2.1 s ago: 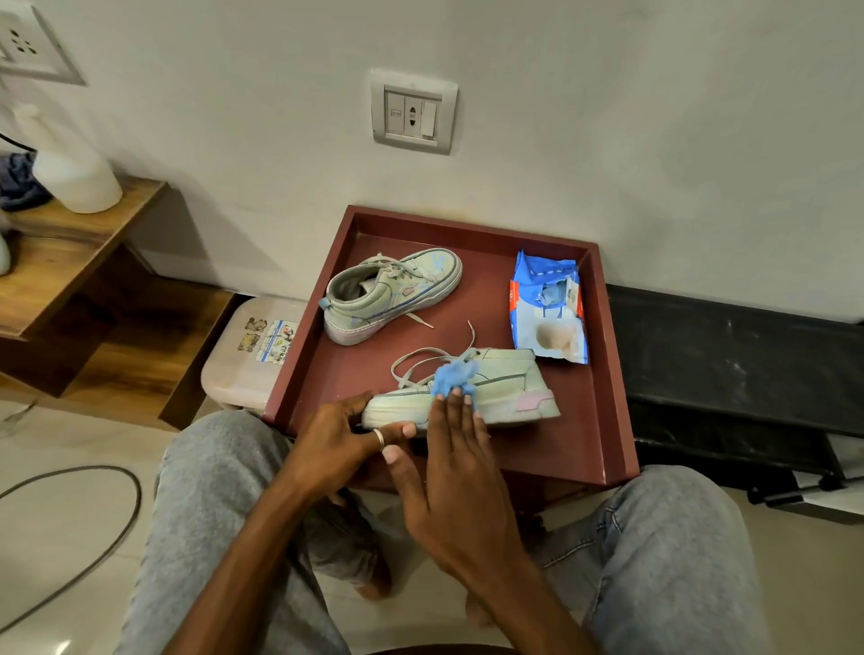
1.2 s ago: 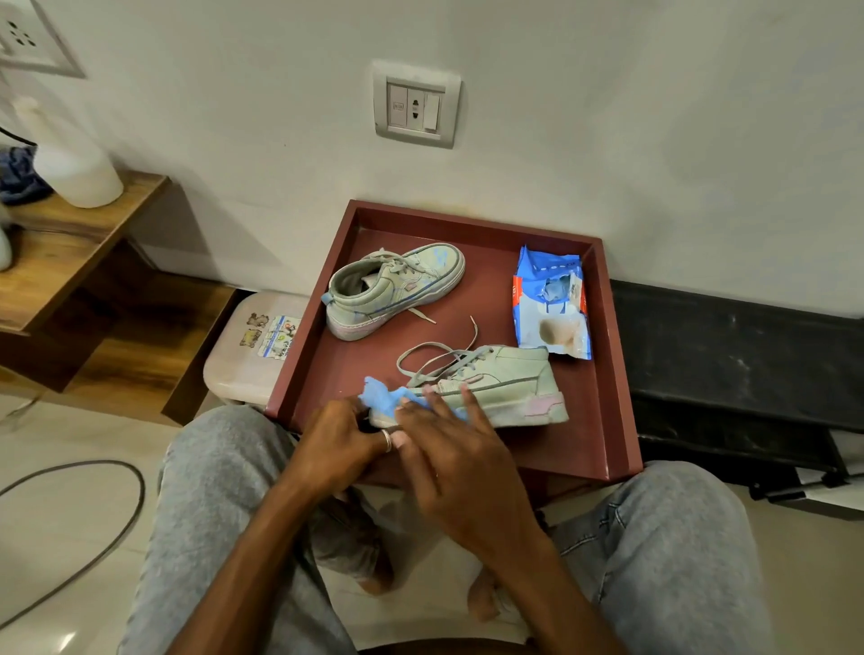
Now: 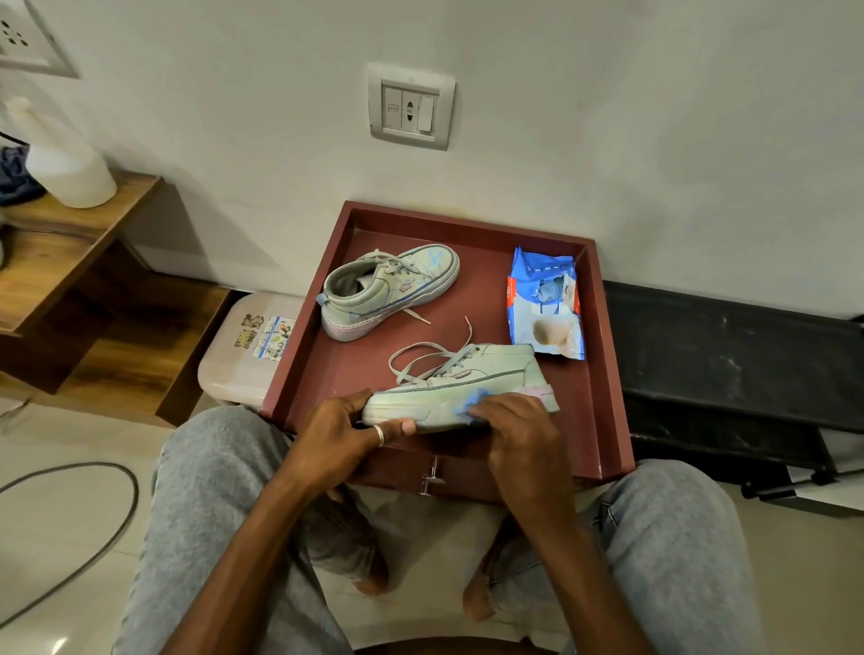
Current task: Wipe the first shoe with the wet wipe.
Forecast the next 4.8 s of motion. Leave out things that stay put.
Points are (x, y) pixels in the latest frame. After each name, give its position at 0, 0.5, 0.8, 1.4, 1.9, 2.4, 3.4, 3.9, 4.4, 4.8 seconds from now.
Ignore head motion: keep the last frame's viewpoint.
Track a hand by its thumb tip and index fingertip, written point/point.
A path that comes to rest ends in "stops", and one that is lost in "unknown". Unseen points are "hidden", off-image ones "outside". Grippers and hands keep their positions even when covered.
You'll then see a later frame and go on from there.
blue wet wipe: (473, 404) (456, 404) (537, 397) (505, 390) (551, 381) (502, 399) stops
right hand: (505, 433)/(474, 406) (480, 422)/(458, 408) (535, 413)/(535, 395) (505, 419)/(503, 391) (538, 408)/(544, 382) (492, 442)/(488, 407) (489, 425)/(489, 400) (487, 425)/(487, 399) (490, 424)/(490, 398) (493, 422)/(495, 396)

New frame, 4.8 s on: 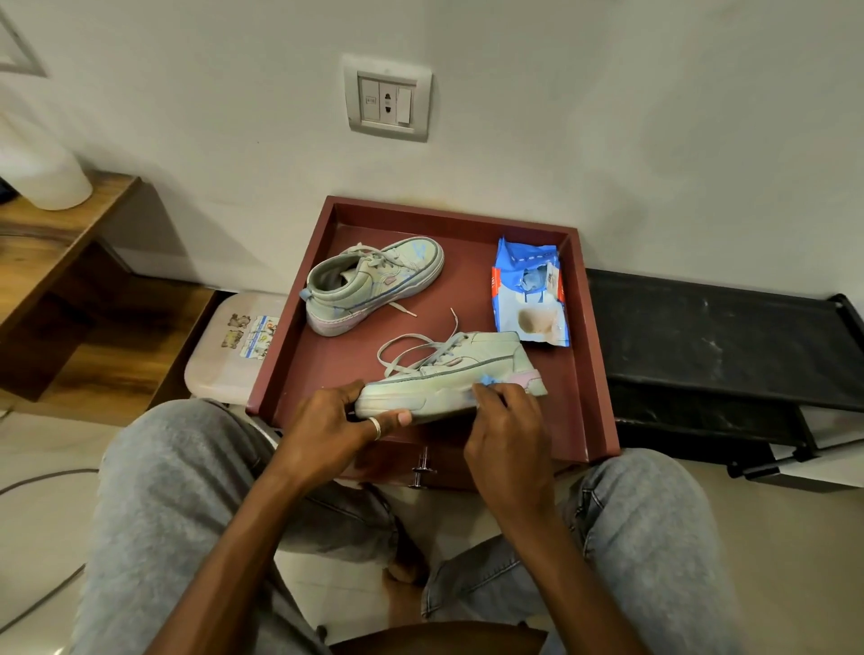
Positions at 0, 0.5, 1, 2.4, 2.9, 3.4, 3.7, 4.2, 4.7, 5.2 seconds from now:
pale green sneaker: (452, 375) (450, 376) (457, 376) (460, 396) (458, 397) (458, 392) (467, 389) stops
blue wet wipe: (486, 381) (484, 380) (445, 378) (464, 378) (475, 374) (474, 373) (425, 395) (421, 401) (396, 368) (408, 392)
left hand: (406, 414)/(398, 382) (398, 417)/(398, 385) (400, 431)/(398, 384) (409, 450)/(390, 380) (407, 451)/(388, 380) (399, 447)/(387, 383) (397, 448)/(385, 372) (396, 450)/(379, 360) (407, 442)/(354, 333) (396, 435)/(368, 353)
right hand: (480, 410)/(481, 384) (475, 414)/(475, 386) (472, 419)/(445, 384) (474, 424)/(454, 392) (482, 415)/(469, 384) (480, 415)/(465, 383) (445, 416)/(422, 386) (445, 422)/(425, 397) (406, 363)/(400, 366) (423, 425)/(398, 409)

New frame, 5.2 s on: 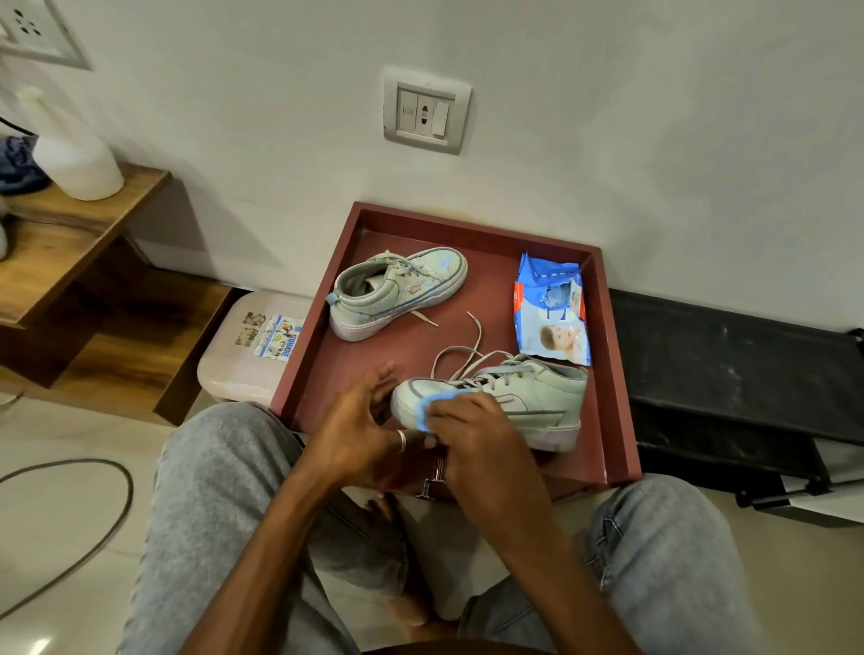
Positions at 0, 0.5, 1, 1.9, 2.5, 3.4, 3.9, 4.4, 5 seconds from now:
pale green sneaker: (491, 400) (487, 400) (487, 399) (484, 400) (486, 399) (487, 414) (471, 408) (458, 405) (458, 403)
blue wet wipe: (435, 404) (444, 400) (468, 396) (538, 397) (568, 397) (582, 409) (539, 444) (517, 440) (479, 416)
left hand: (418, 446)/(393, 361) (423, 441)/(422, 388) (425, 447)/(420, 389) (424, 448)/(421, 392) (425, 445)/(423, 391) (397, 436)/(405, 366) (419, 407)/(409, 386) (450, 412)/(438, 381) (462, 432)/(462, 417)
right hand: (449, 438)/(424, 421) (440, 440)/(424, 417) (471, 432)/(457, 403) (535, 419)/(540, 391) (572, 401)/(580, 381) (566, 408)/(564, 403) (525, 434)/(539, 465) (520, 408)/(511, 412) (485, 427)/(475, 392)

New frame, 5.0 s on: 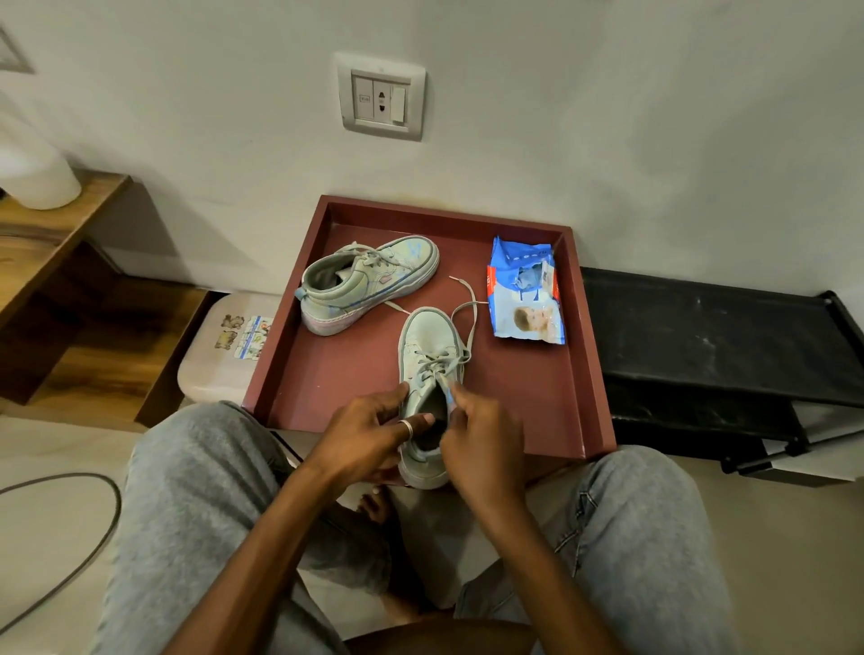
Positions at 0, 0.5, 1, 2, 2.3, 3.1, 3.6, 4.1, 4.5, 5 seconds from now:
pale green sneaker: (429, 389) (432, 386) (433, 383) (433, 380) (426, 366) (433, 383) (434, 371) (435, 353) (432, 352) (443, 353)
blue wet wipe: (450, 400) (449, 391) (450, 383) (411, 425) (424, 428) (460, 438) (495, 420) (464, 409) (487, 379) (451, 315)
left hand: (433, 417)/(434, 402) (439, 411)/(441, 388) (435, 408)/(437, 392) (443, 452)/(424, 414) (456, 459)/(424, 417) (454, 468)/(415, 404) (453, 365)/(431, 379) (417, 335)/(424, 349) (459, 353)/(439, 342) (461, 349)/(439, 346)
right hand: (456, 410)/(445, 377) (459, 406)/(449, 365) (458, 398)/(453, 355) (405, 482)/(398, 457) (411, 398)/(418, 381) (467, 465)/(441, 450) (514, 422)/(507, 404) (473, 414)/(464, 397) (493, 375)/(489, 361) (459, 318)/(450, 319)

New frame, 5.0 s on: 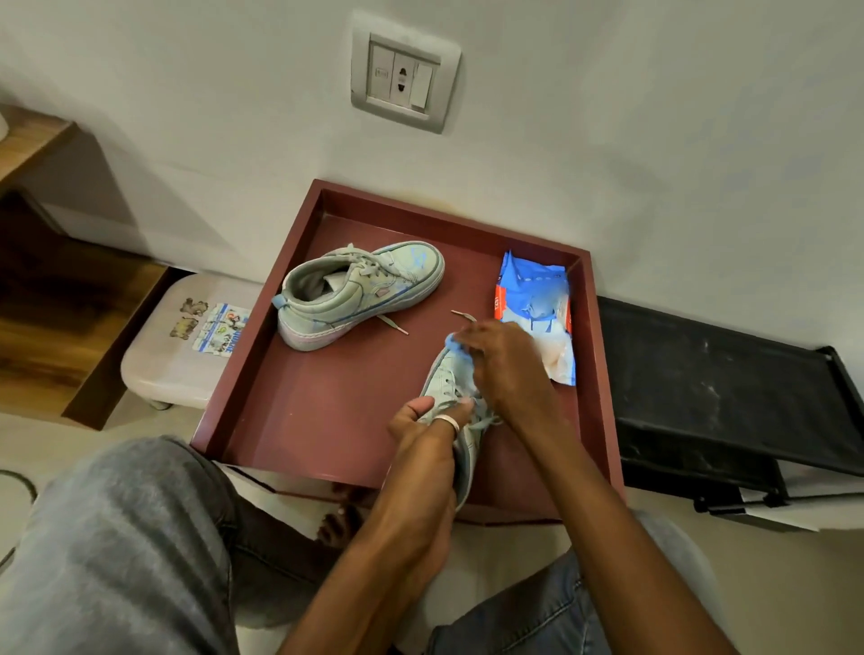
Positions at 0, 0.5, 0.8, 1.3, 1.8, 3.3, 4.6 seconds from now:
pale green sneaker: (452, 402) (451, 412) (448, 409) (443, 419) (445, 414) (449, 435) (460, 426)
blue wet wipe: (456, 344) (463, 333) (461, 360) (420, 357) (479, 407) hidden (466, 445)
left hand: (474, 401)/(447, 393) (425, 367)/(433, 391) (418, 375)/(440, 388) (398, 376)/(434, 396) (396, 369)/(440, 387) (399, 377)/(435, 381) (373, 374)/(426, 391)
right hand: (466, 349)/(454, 348) (480, 344)/(465, 344) (475, 366)/(457, 362) (441, 352)/(417, 360) (484, 414)/(472, 416) (425, 397)/(413, 404) (474, 437)/(472, 416)

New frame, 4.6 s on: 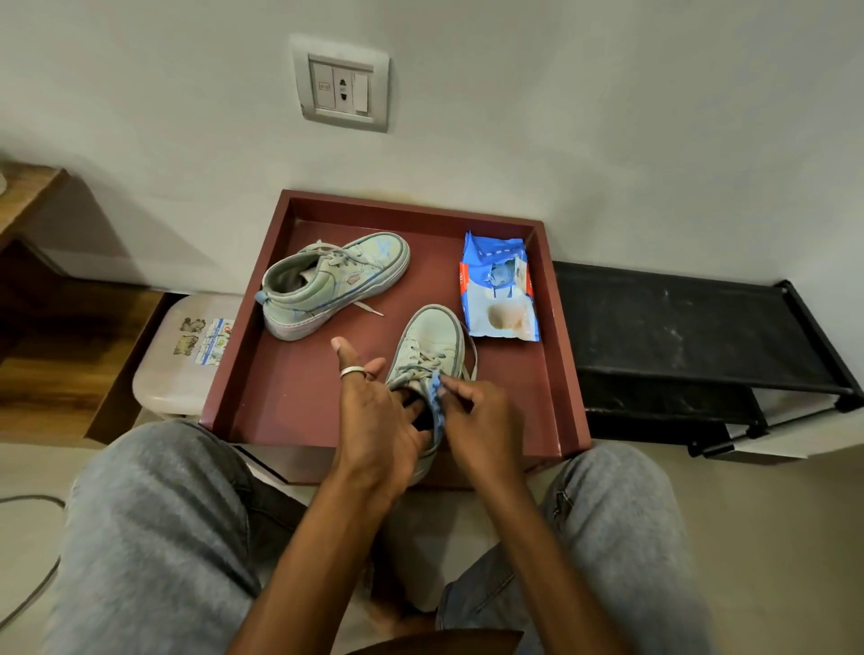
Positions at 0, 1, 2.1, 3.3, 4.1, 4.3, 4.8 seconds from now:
pale green sneaker: (423, 374) (424, 376) (417, 390) (409, 377) (426, 391) stops
blue wet wipe: (436, 396) (441, 391) (395, 380) (476, 349) (437, 422) (404, 476) (436, 449)
left hand: (340, 337)/(393, 351) (336, 339)/(377, 346) (318, 346)/(393, 344) (328, 353)/(392, 359) (391, 477)/(409, 410) (374, 470)/(400, 406) (388, 467)/(402, 389)
right hand: (442, 387)/(439, 371) (451, 399)/(440, 379) (414, 361)/(389, 382) (488, 341)/(471, 333) (445, 414)/(443, 397) (419, 464)/(415, 458) (445, 445)/(440, 416)

